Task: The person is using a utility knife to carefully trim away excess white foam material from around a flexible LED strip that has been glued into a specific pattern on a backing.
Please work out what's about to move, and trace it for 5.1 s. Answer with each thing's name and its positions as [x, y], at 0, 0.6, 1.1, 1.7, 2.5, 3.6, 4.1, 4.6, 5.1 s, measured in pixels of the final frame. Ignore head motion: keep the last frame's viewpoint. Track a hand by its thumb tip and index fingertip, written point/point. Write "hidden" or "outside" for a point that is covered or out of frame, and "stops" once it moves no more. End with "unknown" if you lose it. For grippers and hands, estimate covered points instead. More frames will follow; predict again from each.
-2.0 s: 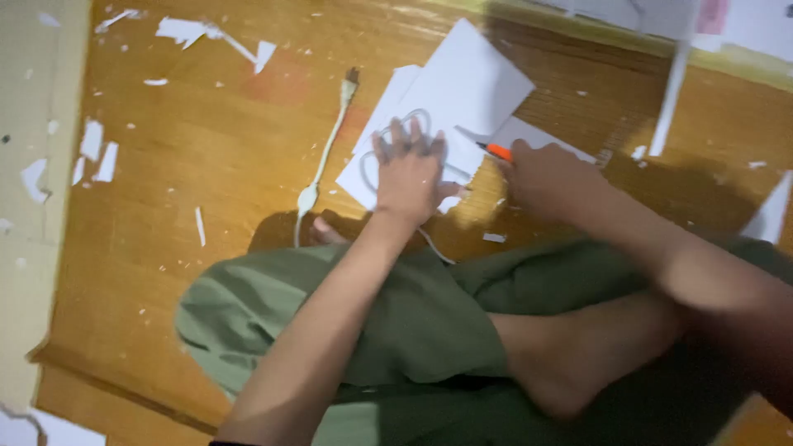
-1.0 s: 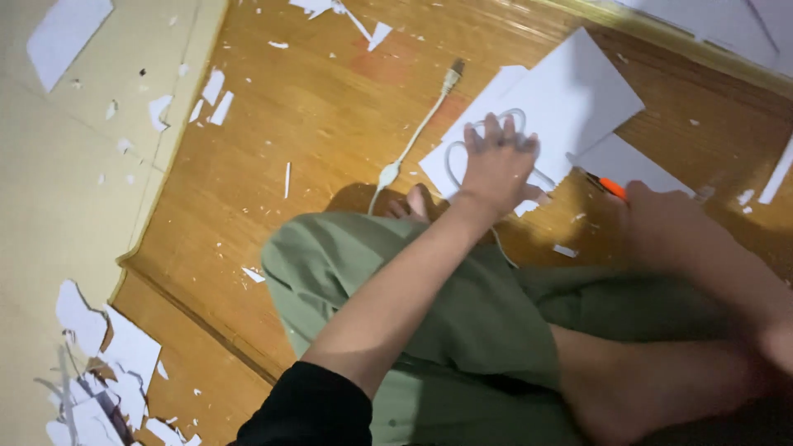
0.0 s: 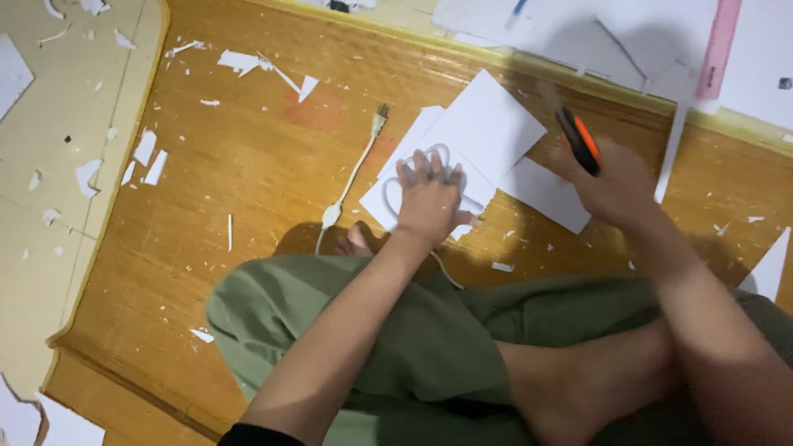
orange and black utility knife: [580, 139] [524, 110] [649, 87] [547, 133] [543, 139] [545, 119] [545, 127] [549, 126] [540, 130]
white foam board with looped LED strip: [428, 188] [429, 190] [436, 187] [457, 180] [462, 187] [465, 154] [469, 155] [472, 159] [468, 166]
L-shaped white foam sheet: [523, 177] [523, 177] [523, 177] [523, 177] [527, 139] [560, 79] [554, 77] [560, 75] [548, 84]
rectangular white foam offcut: [489, 124] [473, 120] hidden hidden hidden hidden hidden hidden hidden
left hand: [473, 221]/[455, 167] [478, 220]/[467, 175] [479, 221]/[461, 169] [462, 166]/[438, 119] [456, 174]/[430, 158] [417, 112]/[431, 122] [432, 110]/[444, 122] [432, 113]/[440, 124] [427, 117]/[440, 130]
right hand: [558, 160]/[570, 166] [495, 139]/[509, 108] [618, 84]/[617, 81] [540, 146]/[549, 171] [550, 147]/[536, 174] [554, 131]/[541, 151] [541, 142]/[540, 125] [546, 146]/[548, 129] [534, 147]/[540, 147]

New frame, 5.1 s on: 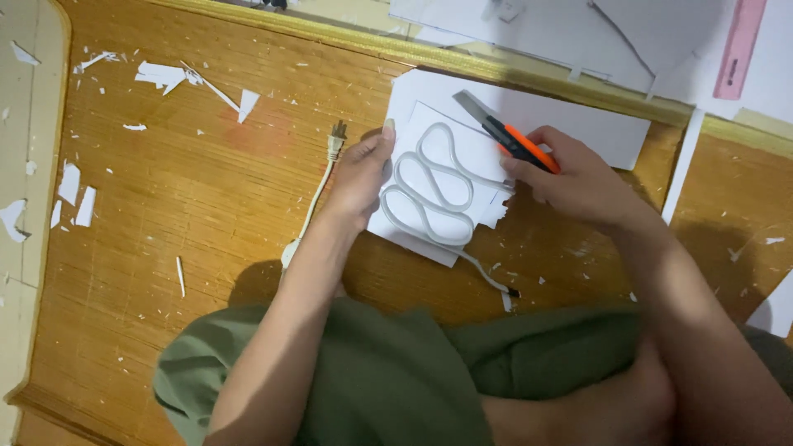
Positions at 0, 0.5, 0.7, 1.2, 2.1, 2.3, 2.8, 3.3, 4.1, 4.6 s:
orange and black utility knife: [514, 141] [508, 160] [525, 148] [544, 141] [532, 135] [522, 138] [509, 144] [516, 159] [517, 155] [513, 153]
white foam board with looped LED strip: [436, 183] [429, 203] [420, 198] [420, 194] [424, 181] [424, 170] [419, 172] [425, 174] stops
L-shaped white foam sheet: [514, 114] [478, 158] [453, 173] [461, 204] stops
left hand: [386, 129]/[403, 141] [402, 145]/[398, 160] [399, 135]/[371, 138] [415, 145]/[380, 145] [392, 125]/[374, 142] [394, 115]/[391, 137] [385, 115]/[400, 134] [392, 113]/[401, 122] [394, 113]/[402, 129] [393, 113]/[400, 132]
right hand: [507, 163]/[514, 159] [504, 180]/[514, 185] [519, 170]/[536, 172] [520, 164]/[539, 163] [517, 152]/[531, 158] [522, 145]/[518, 175] [532, 145]/[521, 200] [537, 149]/[538, 209] [536, 146]/[536, 208] [535, 148]/[521, 200]

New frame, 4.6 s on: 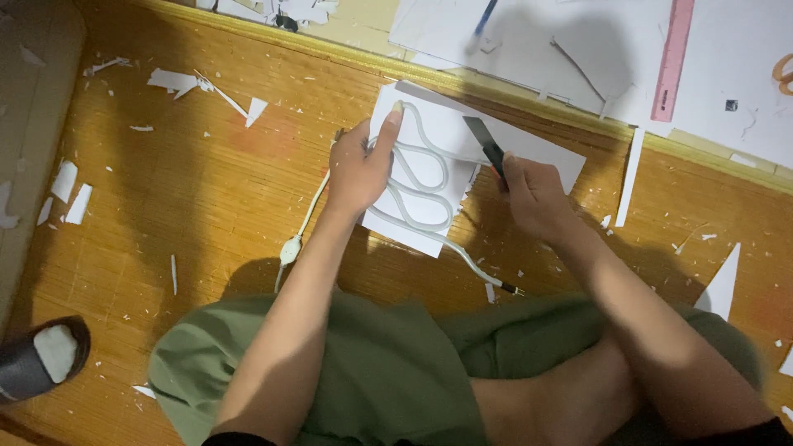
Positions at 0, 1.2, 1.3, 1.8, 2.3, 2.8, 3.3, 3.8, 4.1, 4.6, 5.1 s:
orange and black utility knife: [493, 154] [511, 136] [512, 135] [488, 146] [447, 158] [445, 158] [445, 165] [470, 172] [483, 170] [501, 178] [506, 188]
left hand: [395, 111]/[395, 133] [408, 124]/[394, 133] [408, 122]/[394, 131] [450, 170]/[410, 107] [442, 193]/[405, 142] [445, 203]/[408, 145] [449, 207]/[408, 147] [445, 227]/[411, 140] stops
right hand: [512, 148]/[501, 195] [495, 151]/[511, 186] [493, 155]/[510, 180] [483, 165]/[494, 177] [451, 175]/[457, 180] [449, 180]/[455, 190] [453, 185]/[465, 191] [482, 185]/[499, 187] [496, 181]/[515, 183] [518, 194]/[530, 187] [530, 206]/[538, 198]

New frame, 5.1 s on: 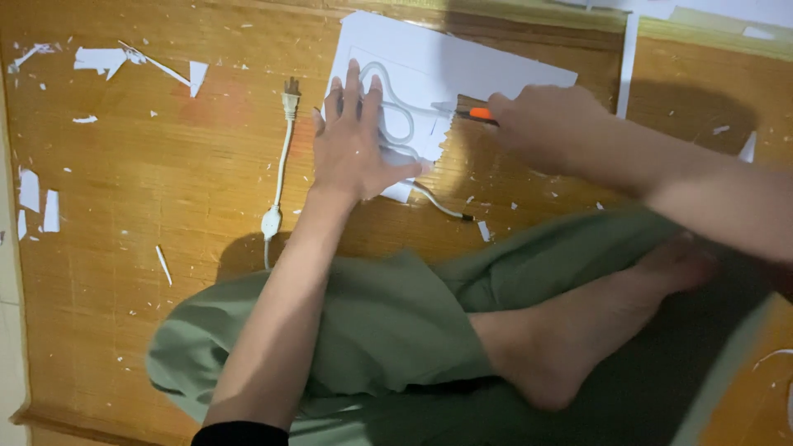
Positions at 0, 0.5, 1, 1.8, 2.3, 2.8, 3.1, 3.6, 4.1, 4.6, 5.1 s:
orange and black utility knife: [478, 114] [479, 122] [518, 130] [451, 57] [469, 45] [496, 26] [451, 47] [504, 23] [527, 17] [538, 2] outside
white foam board with looped LED strip: [388, 119] [389, 121] [382, 122] [384, 121] [382, 107] [386, 123] [387, 127] [416, 86] [436, 50] [412, 38] [398, 49]
small white foam offcut: hidden hidden hidden [417, 85] [438, 73] outside outside stops
left hand: [420, 171]/[373, 80] [417, 167]/[375, 87] [410, 167]/[369, 87] [425, 151]/[378, 10] [415, 137]/outside [391, 99]/[382, 60] [401, 93]/[389, 55] [292, 16]/[317, 30] [352, 29]/[361, 80] [340, 32]/[362, 62] [311, 26]/[332, 63]
right hand: [506, 128]/[516, 119] [490, 132]/[504, 120] [516, 155]/[542, 171] [429, 109]/[444, 93] [444, 64]/[455, 55] [452, 33]/[462, 26] [417, 87]/[439, 80] [469, 28]/[488, 42] [502, 3]/[505, 27] outside/[502, 6] outside/[489, 8]

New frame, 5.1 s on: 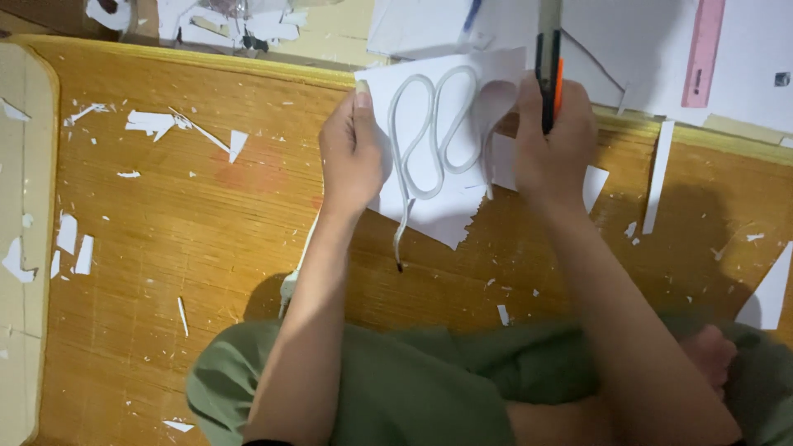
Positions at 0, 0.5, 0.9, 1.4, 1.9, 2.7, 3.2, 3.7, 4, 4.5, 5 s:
orange and black utility knife: [549, 81] [547, 94] [567, 101] [509, 96] [444, 127] [439, 137] [445, 126] [446, 131] [434, 137] [439, 139] [439, 146]
white foam board with looped LED strip: [440, 124] [432, 150] [450, 40] [339, 15] [343, 30] [328, 41] [337, 35] [330, 5] [327, 27] [339, 41] [345, 65]
left hand: [361, 99]/[376, 131] [352, 101]/[372, 136] [274, 142]/[411, 65] [343, 65]/[357, 66] [342, 64]/[358, 77] [346, 71]/[346, 72] [373, 69]/[361, 71] [350, 68]/[379, 78] [370, 62]/[375, 69] [397, 76]/[392, 93] [392, 79]/[387, 97]
right hand: [528, 82]/[528, 95] [509, 96]/[521, 115] [547, 96]/[542, 106] [500, 97]/[483, 111] [435, 132]/[438, 122] [433, 141]/[429, 139] [438, 134]/[437, 136] [439, 139]/[437, 142] [428, 145]/[433, 137] [428, 139]/[427, 135] [435, 150]/[432, 144]

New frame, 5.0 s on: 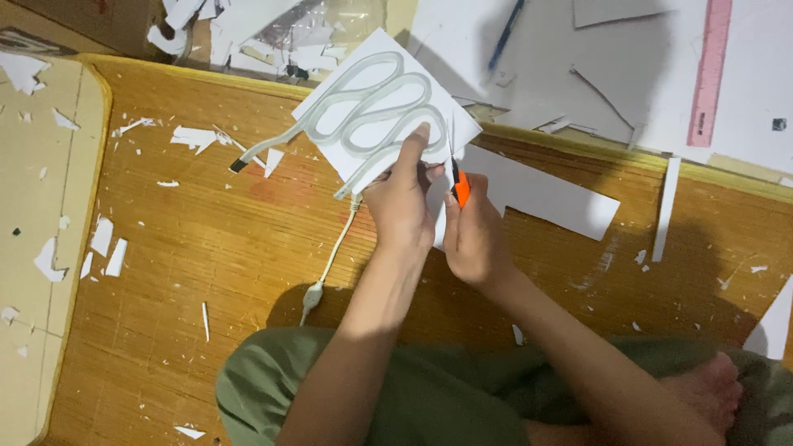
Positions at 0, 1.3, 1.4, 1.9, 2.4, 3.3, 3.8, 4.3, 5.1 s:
orange and black utility knife: [460, 183] [447, 193] [446, 193] [508, 210] [526, 191] [511, 192] [492, 186] [487, 184] [512, 212]
white foam board with looped LED strip: [382, 109] [344, 93] [347, 97] [400, 152] [451, 182] [451, 206] stops
left hand: [425, 124]/[416, 138] [399, 116]/[392, 128] [401, 113]/[392, 125] [430, 159]/[432, 189] [496, 200]/[472, 153] [450, 258]/[466, 190] [441, 259]/[464, 191] [439, 260]/[463, 188] [447, 262]/[468, 191]
right hand: [456, 188]/[452, 181] [445, 200]/[440, 202] [444, 200]/[439, 205] [502, 222]/[488, 244] [526, 206]/[520, 225] [524, 206]/[526, 216] [499, 197]/[508, 208] [496, 195]/[506, 208] [521, 222]/[526, 238]

